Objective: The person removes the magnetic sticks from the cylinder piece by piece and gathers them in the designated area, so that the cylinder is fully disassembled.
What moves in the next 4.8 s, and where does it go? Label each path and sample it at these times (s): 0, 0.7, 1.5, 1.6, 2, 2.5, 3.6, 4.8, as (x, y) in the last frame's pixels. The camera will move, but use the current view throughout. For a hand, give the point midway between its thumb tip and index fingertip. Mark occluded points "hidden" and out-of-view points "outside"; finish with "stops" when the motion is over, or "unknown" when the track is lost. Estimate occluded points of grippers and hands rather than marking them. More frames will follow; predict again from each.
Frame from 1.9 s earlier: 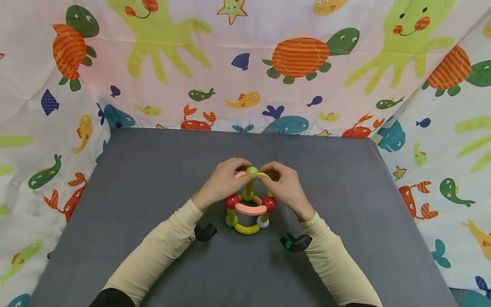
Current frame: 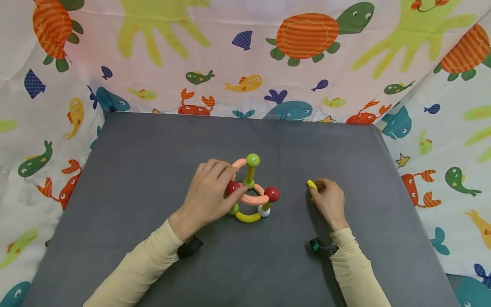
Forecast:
magnetic stick-and-ball cylinder frame: (249, 198) (253, 198) (251, 184) (251, 184) stops
pink curved magnetic stick: (254, 200) (252, 199) (238, 174) (238, 174) (238, 172) (237, 172) (233, 169) (232, 174)
red magnetic ball: (272, 194) (272, 194) (254, 188) (253, 187) (254, 187) (253, 188) (254, 186) (258, 183)
yellow straight magnetic stick: (266, 206) (268, 205) (250, 200) (250, 199) (248, 200) (248, 200) (248, 200) (254, 197)
red magnetic ball: (232, 188) (233, 189) (238, 156) (238, 156) (237, 154) (237, 154) (237, 154) (232, 157)
pink curved magnetic stick: (239, 163) (236, 167) (256, 148) (256, 148) (256, 147) (256, 147) (256, 147) (247, 146)
green magnetic ball: (253, 159) (254, 159) (274, 159) (273, 158) (273, 157) (273, 157) (273, 157) (267, 152)
left hand: (246, 183) (237, 195) (236, 177) (237, 176) (239, 176) (240, 176) (229, 170) (235, 179)
right hand: (314, 183) (269, 196) (249, 204) (249, 204) (258, 184) (250, 187) (251, 186) (254, 207)

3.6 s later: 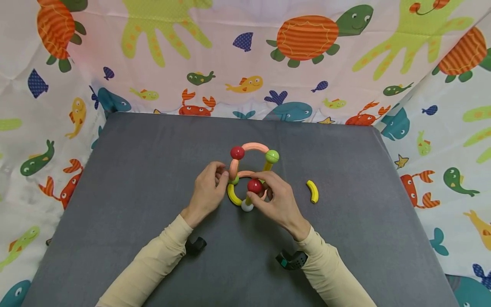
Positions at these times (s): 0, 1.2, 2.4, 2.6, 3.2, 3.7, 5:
pink curved magnetic stick: (233, 169) (232, 174) (250, 180) (253, 181) (284, 188) (304, 192) hidden
red magnetic ball: (255, 186) (258, 183) (270, 163) stops
yellow straight magnetic stick: (249, 200) (254, 197) hidden hidden (269, 175) stops
red magnetic ball: (237, 153) (233, 157) (239, 175) stops
pink curved magnetic stick: (255, 146) (248, 146) (234, 156) stops
green magnetic ball: (272, 156) (267, 152) (244, 143) stops
left hand: (229, 169) (235, 179) (237, 176) (241, 176) (241, 175) (242, 175) (240, 183)
right hand: (252, 186) (254, 207) (250, 183) (251, 181) (273, 182) (307, 180) (267, 163)

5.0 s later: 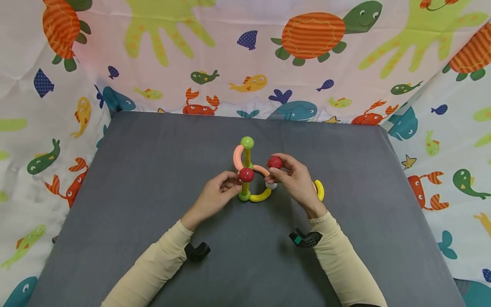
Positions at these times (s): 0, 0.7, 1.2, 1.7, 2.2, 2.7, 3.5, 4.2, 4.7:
red magnetic ball: (275, 164) (301, 181) (302, 192) stops
yellow straight magnetic stick: (273, 175) (273, 175) (273, 175) (272, 179) (267, 182) (269, 182) (350, 184) (353, 187) (353, 187)
red magnetic ball: (246, 175) (246, 175) (246, 175) (245, 175) (239, 169) stops
left hand: (244, 183) (240, 180) (243, 181) (246, 193) (241, 187) stops
right hand: (271, 163) (298, 179) (295, 183) (270, 184) (264, 188) (267, 186) (353, 189) (279, 179) (262, 191)

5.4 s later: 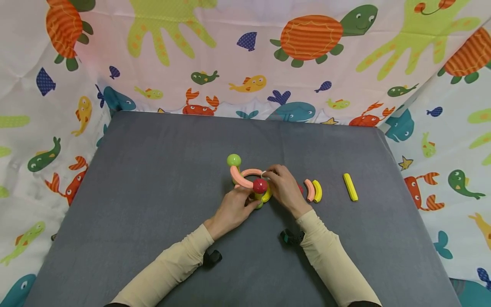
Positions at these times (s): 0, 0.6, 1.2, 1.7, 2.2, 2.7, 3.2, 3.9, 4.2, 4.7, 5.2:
left hand: (260, 198) (247, 190) (250, 181) (251, 181) (246, 184) (237, 182) stops

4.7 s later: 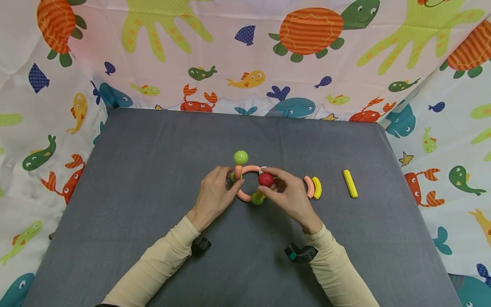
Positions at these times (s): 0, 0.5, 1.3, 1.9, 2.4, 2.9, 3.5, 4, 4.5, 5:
red magnetic ball: (265, 180) (264, 179) (263, 181) (276, 157) (268, 147) stops
pink curved magnetic stick: (238, 173) (238, 173) (238, 173) (237, 172) (237, 173) (238, 172) (238, 165) (250, 162) stops
green magnetic ball: (241, 158) (241, 158) (241, 158) (241, 158) (241, 158) (241, 158) (244, 152) (263, 157) stops
left hand: (241, 178) (239, 178) (239, 179) (238, 178) (235, 179) (237, 191) (247, 195) (238, 185) (251, 162) (251, 164)
right hand: (262, 181) (261, 181) (259, 183) (272, 157) (268, 145) (271, 167) (261, 175) (268, 185) (261, 158) (260, 160)

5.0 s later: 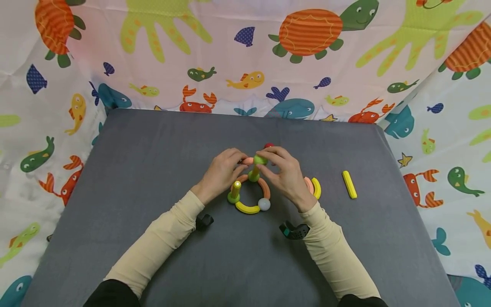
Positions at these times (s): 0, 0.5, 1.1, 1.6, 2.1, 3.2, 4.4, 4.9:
pink curved magnetic stick: (247, 161) (225, 161) (168, 176) stops
green magnetic ball: (260, 159) (262, 159) (262, 158) (262, 159) (261, 160) (265, 144) (254, 147) (254, 147)
left hand: (250, 165) (229, 164) (174, 175) (209, 170) (240, 196) (240, 195) (239, 196) (242, 201)
right hand: (259, 162) (261, 161) (261, 160) (260, 161) (258, 161) (264, 142) (261, 198) (263, 188)

